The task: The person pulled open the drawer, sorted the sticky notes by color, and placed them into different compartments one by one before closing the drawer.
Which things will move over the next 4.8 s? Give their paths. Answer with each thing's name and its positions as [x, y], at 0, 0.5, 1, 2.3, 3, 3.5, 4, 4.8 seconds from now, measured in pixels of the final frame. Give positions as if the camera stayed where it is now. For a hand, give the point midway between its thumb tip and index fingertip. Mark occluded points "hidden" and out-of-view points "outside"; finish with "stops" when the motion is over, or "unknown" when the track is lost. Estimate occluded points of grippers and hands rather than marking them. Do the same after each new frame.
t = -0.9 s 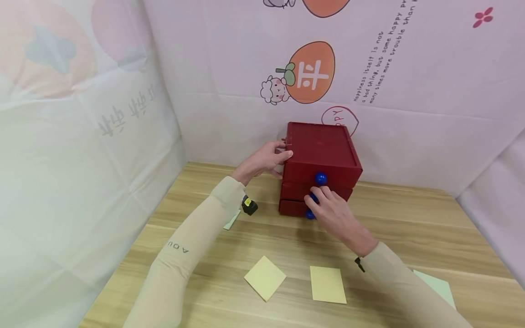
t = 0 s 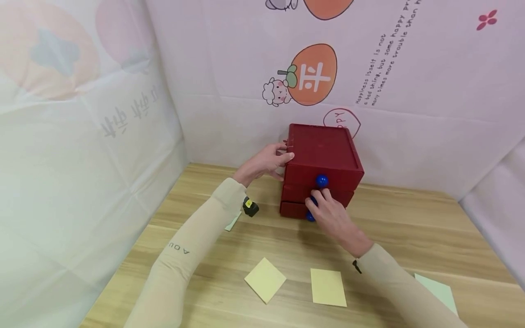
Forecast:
red drawer with blue knob: [315, 194] [314, 195] [316, 197] [318, 205] [319, 209] stops
right hand: [317, 205] [316, 206] [316, 208] [319, 221] [320, 230] [321, 234] [321, 234] [319, 238]

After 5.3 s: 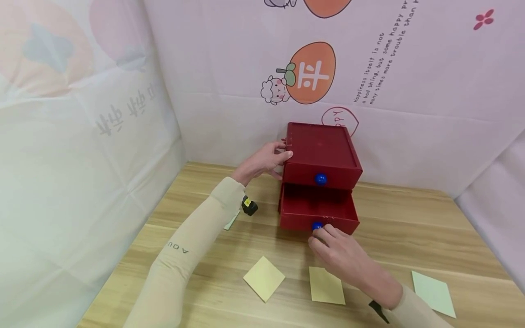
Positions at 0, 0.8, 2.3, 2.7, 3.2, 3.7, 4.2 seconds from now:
right hand: [317, 244] [319, 266] [321, 272] stops

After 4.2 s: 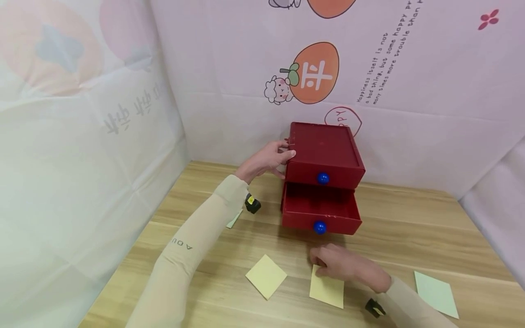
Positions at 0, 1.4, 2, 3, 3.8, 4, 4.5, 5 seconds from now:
yellow sticky note: [327, 287] [339, 241] [348, 205] [340, 205] [338, 212] [336, 211] stops
right hand: [322, 271] [346, 236] [358, 198] [339, 198] [332, 211] [333, 208] [335, 203] [310, 224]

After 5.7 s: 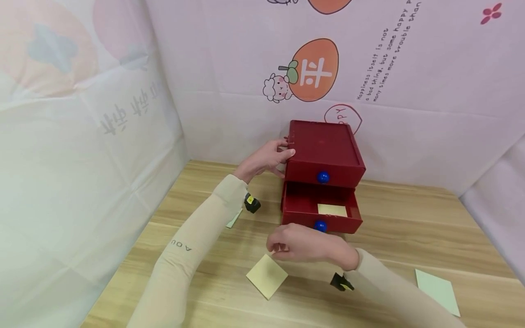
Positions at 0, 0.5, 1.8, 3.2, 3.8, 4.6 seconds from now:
yellow sticky note: [267, 276] [267, 276] [267, 279] [273, 284] [278, 252] [294, 206]
right hand: [277, 256] [269, 265] [261, 277] [271, 272] [280, 248] [301, 202]

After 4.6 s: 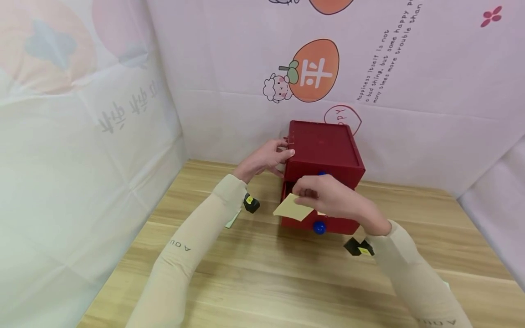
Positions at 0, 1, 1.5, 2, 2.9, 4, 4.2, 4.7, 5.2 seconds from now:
yellow sticky note: [294, 207] [314, 205] [308, 208] [303, 206] stops
right hand: [300, 203] [307, 199] [301, 207] [301, 204] [304, 207] [315, 234] [317, 235] [318, 232] [322, 234]

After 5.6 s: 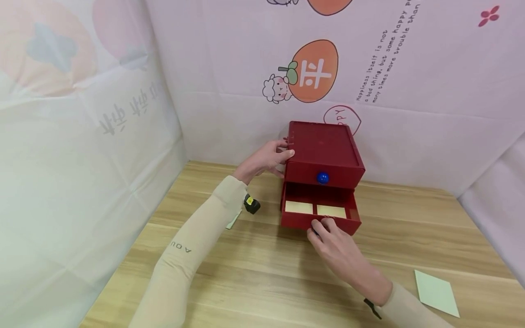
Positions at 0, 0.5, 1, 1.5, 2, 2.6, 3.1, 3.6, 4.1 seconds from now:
red drawer with blue knob: [319, 210] [319, 211] [319, 206] [318, 201] [317, 198] [316, 195] stops
right hand: [320, 233] [318, 233] [317, 225] [318, 214] [317, 207] [317, 206] [317, 204] [318, 204] [316, 210]

